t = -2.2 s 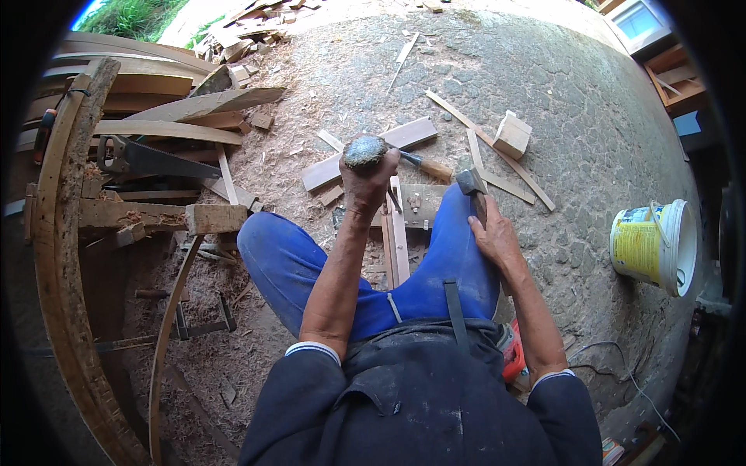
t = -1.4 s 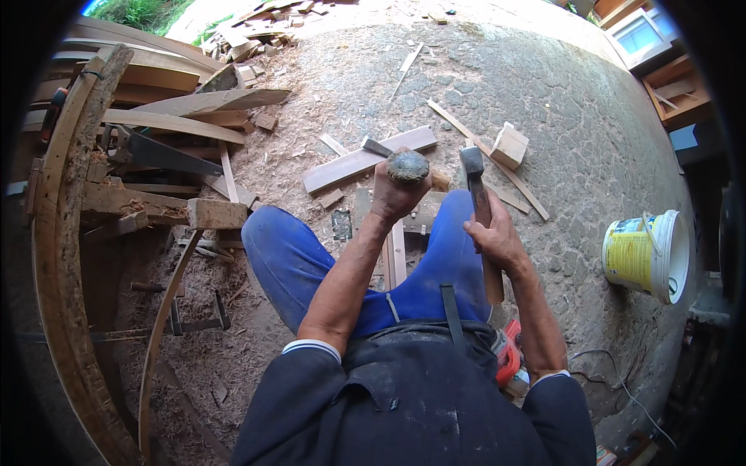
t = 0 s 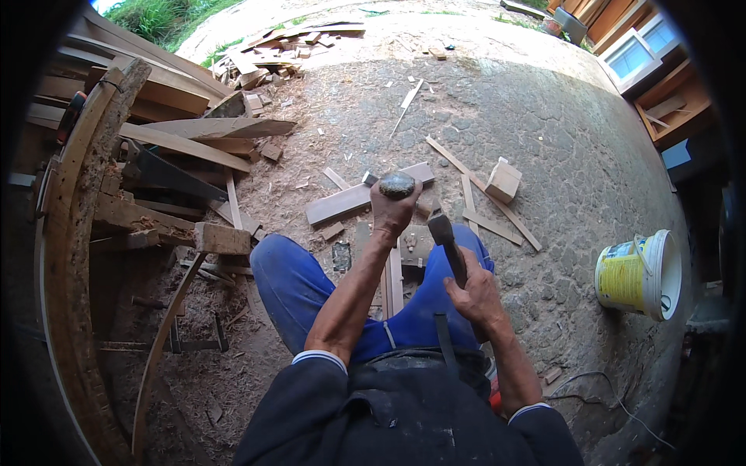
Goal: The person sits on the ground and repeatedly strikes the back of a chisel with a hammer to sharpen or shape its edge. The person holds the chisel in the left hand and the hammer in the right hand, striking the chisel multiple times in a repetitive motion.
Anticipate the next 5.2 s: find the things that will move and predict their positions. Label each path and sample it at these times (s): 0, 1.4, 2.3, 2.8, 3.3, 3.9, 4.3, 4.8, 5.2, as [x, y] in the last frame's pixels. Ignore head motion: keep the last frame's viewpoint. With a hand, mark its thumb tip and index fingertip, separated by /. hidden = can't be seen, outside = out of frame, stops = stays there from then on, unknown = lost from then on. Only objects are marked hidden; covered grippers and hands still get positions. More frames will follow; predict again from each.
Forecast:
long chisel with mushroomed wooden handle: [396, 186] [385, 203] [385, 156] [395, 188] [389, 164] [391, 204] [385, 148] stops
hatchet-style hammer with wooden handle: [451, 249] [418, 195] [481, 92] [421, 161] [409, 155] [427, 193] [450, 237] stops
left hand: [421, 186]/[409, 189] [413, 191]/[410, 179] [405, 163]/[403, 168] [414, 174]/[408, 178] [406, 162]/[404, 166] [412, 181]/[402, 180] [399, 154]/[400, 158] stops
right hand: [450, 280]/[457, 249] [447, 229]/[434, 188] [461, 129]/[450, 84] [453, 189]/[437, 155] [442, 154]/[424, 131] [446, 217]/[439, 190] [458, 261]/[461, 234] [456, 257]/[462, 231] [454, 254]/[461, 230]

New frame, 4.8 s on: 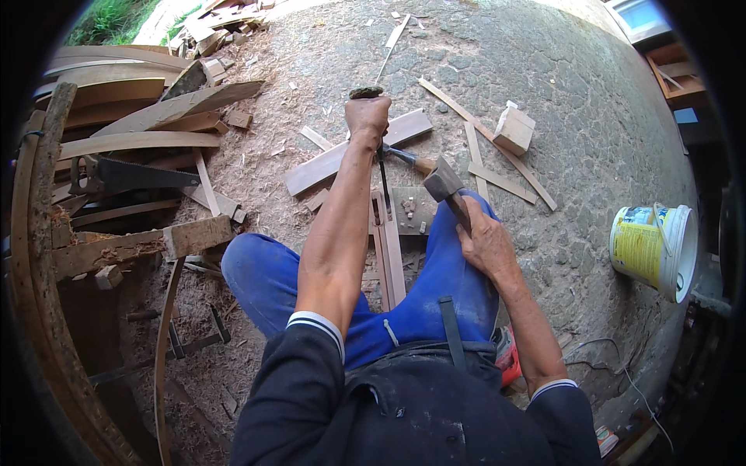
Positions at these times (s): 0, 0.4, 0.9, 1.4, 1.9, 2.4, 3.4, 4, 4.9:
long chisel with mushroomed wooden handle: [366, 96] [369, 95] [344, 156] [351, 128] [367, 137] [370, 113] [375, 131] [377, 145] [373, 126]
hatchet-style hammer with wooden handle: [455, 202] [456, 199] [458, 193] [458, 195] [436, 121] [427, 40] [409, 120] [448, 172] [456, 196]
left hand: [388, 102]/[385, 111] [394, 104]/[390, 110] [421, 141]/[393, 154] [387, 121]/[378, 135] [405, 132]/[396, 128] [394, 114]/[392, 120] [404, 130]/[400, 125] [400, 127]/[384, 125] [391, 97]/[382, 102]
right hand: [464, 227]/[470, 197] [461, 224]/[469, 194] [463, 223]/[470, 194] [463, 222]/[469, 194] [454, 186]/[454, 125] [450, 106]/[435, 38] [454, 173]/[432, 121] [461, 212]/[461, 169] [459, 223]/[467, 191]

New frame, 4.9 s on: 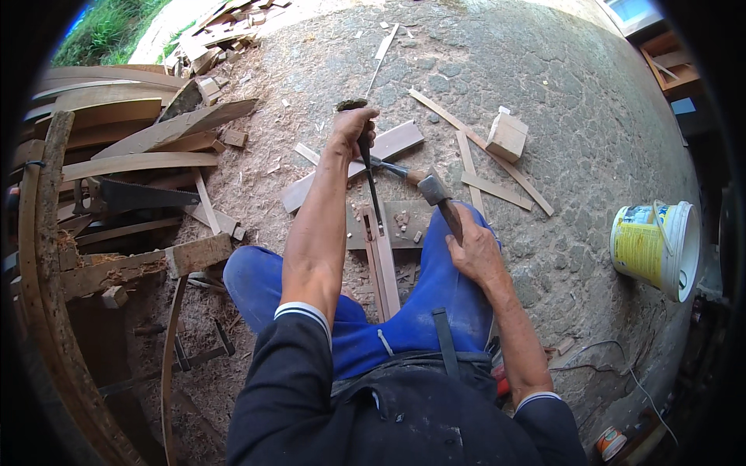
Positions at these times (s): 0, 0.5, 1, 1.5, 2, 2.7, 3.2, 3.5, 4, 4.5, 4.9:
long chisel with mushroomed wooden handle: [362, 142] [353, 147] [332, 160] [361, 167] [365, 149] [365, 148] [351, 126] [357, 151] [349, 107] [349, 133] [363, 141]
hatchet-style hammer with wooden handle: [446, 209] [446, 202] [448, 201] [387, 158] [623, 132] [646, 80] [402, 109] [432, 196] [457, 220] [454, 209] [453, 203]
left hand: [379, 111]/[370, 118] [387, 133]/[379, 152] [368, 146]/[363, 158] [392, 162]/[380, 146] [390, 148]/[384, 154] [388, 144]/[385, 150] [377, 124]/[375, 129] [382, 146]/[370, 144] [369, 116]/[368, 121] [387, 113]/[374, 124] [402, 161]/[382, 140]
right hand: [451, 236]/[458, 203] [450, 232]/[456, 199] [450, 231]/[458, 196] [427, 208]/[414, 150] unknown

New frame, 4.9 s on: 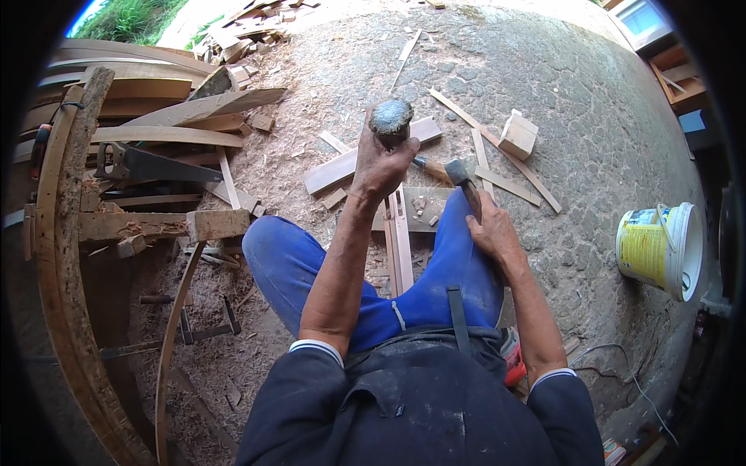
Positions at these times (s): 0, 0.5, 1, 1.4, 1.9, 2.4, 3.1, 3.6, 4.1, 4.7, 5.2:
long chisel with mushroomed wooden handle: [390, 120] [380, 123] [396, 135] [385, 140] [390, 129] [382, 104] [387, 134] [375, 137] [385, 150] [387, 169] [392, 179]
hatchet-style hammer with wooden handle: [467, 190] [467, 189] [472, 188] [409, 124] [557, 41] [415, 88] [474, 201] [472, 192] [473, 192] [430, 175] [425, 185]
left hand: [425, 138]/[407, 122] [409, 120]/[399, 123] [416, 136]/[408, 132] [407, 129]/[401, 122] [413, 132]/[406, 131] [409, 105]/[405, 111] [402, 95]/[398, 103] [400, 125]/[395, 137] [411, 147]/[401, 147] [418, 164]/[409, 148] [426, 184]/[420, 171]
right hand: [471, 217]/[479, 190] [470, 215]/[478, 192] [466, 211]/[473, 183] [446, 166]/[431, 119] outside [447, 140]/[442, 104] [475, 230]/[481, 197] [475, 222]/[481, 191] [473, 219]/[479, 188] [449, 213]/[442, 162] [453, 232]/[442, 186]

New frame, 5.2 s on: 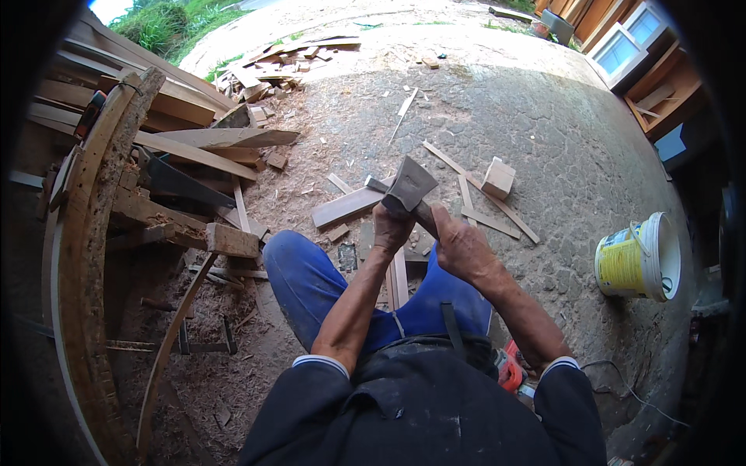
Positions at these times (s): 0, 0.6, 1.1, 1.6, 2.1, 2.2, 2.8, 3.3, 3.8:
long chisel with mushroomed wooden handle: [393, 210] [396, 170] [383, 147] [384, 182] [393, 158] [402, 159] [375, 190] [385, 195] [397, 226]
hatchet-style hammer with wooden handle: [421, 207] [444, 201] [452, 229] [453, 227] [452, 223] [451, 222] [452, 222] [454, 222] [428, 209]
left hand: [421, 214]/[416, 203] [411, 176]/[402, 175] [395, 151]/[395, 154] [395, 156]/[390, 159] [414, 174]/[405, 150] [423, 179]/[411, 159] [402, 187]/[397, 193] [408, 191]/[402, 198] [422, 218]/[415, 213]
right hand: [443, 245]/[434, 208] [455, 227]/[454, 199] [456, 251]/[459, 224] [457, 250]/[460, 225] [455, 247]/[459, 221] [455, 246]/[458, 222] [454, 245]/[457, 221] [453, 244]/[456, 221] [451, 246]/[447, 194]

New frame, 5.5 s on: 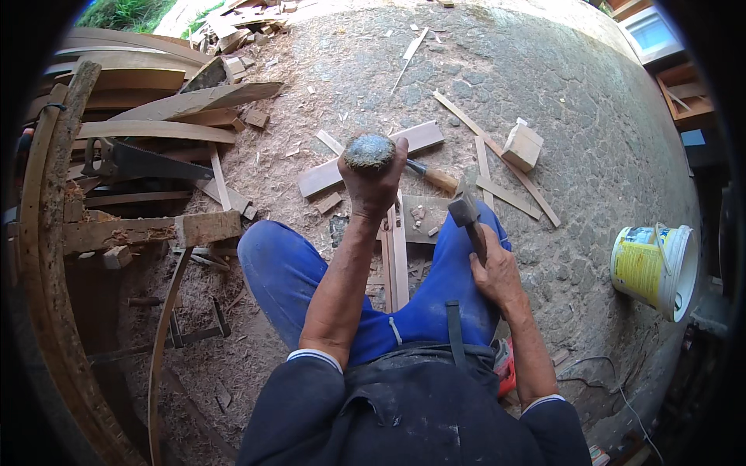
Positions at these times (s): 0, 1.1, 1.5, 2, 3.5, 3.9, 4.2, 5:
long chisel with mushroomed wooden handle: [369, 154] [384, 101] [381, 99] [376, 96] [391, 123] [383, 104] [380, 110] [383, 122]
hatchet-style hammer with wooden handle: [472, 228] [453, 48] [467, 54] [527, 107] [431, 60] [544, 43] [403, 95] [415, 104]
left hand: [401, 146]/[390, 154] [401, 107]/[400, 110] [398, 104]/[397, 109] [391, 104]/[388, 107] [409, 119]/[407, 117] [396, 110]/[397, 116] [400, 112]/[400, 116] [402, 123]/[395, 122]
right hand: [476, 257]/[481, 226] [437, 65]/[436, 28] [459, 73]/[457, 32] [464, 39]/[464, 7] [452, 89]/[442, 65] outside [442, 108]/[424, 96] [447, 129]/[428, 108]

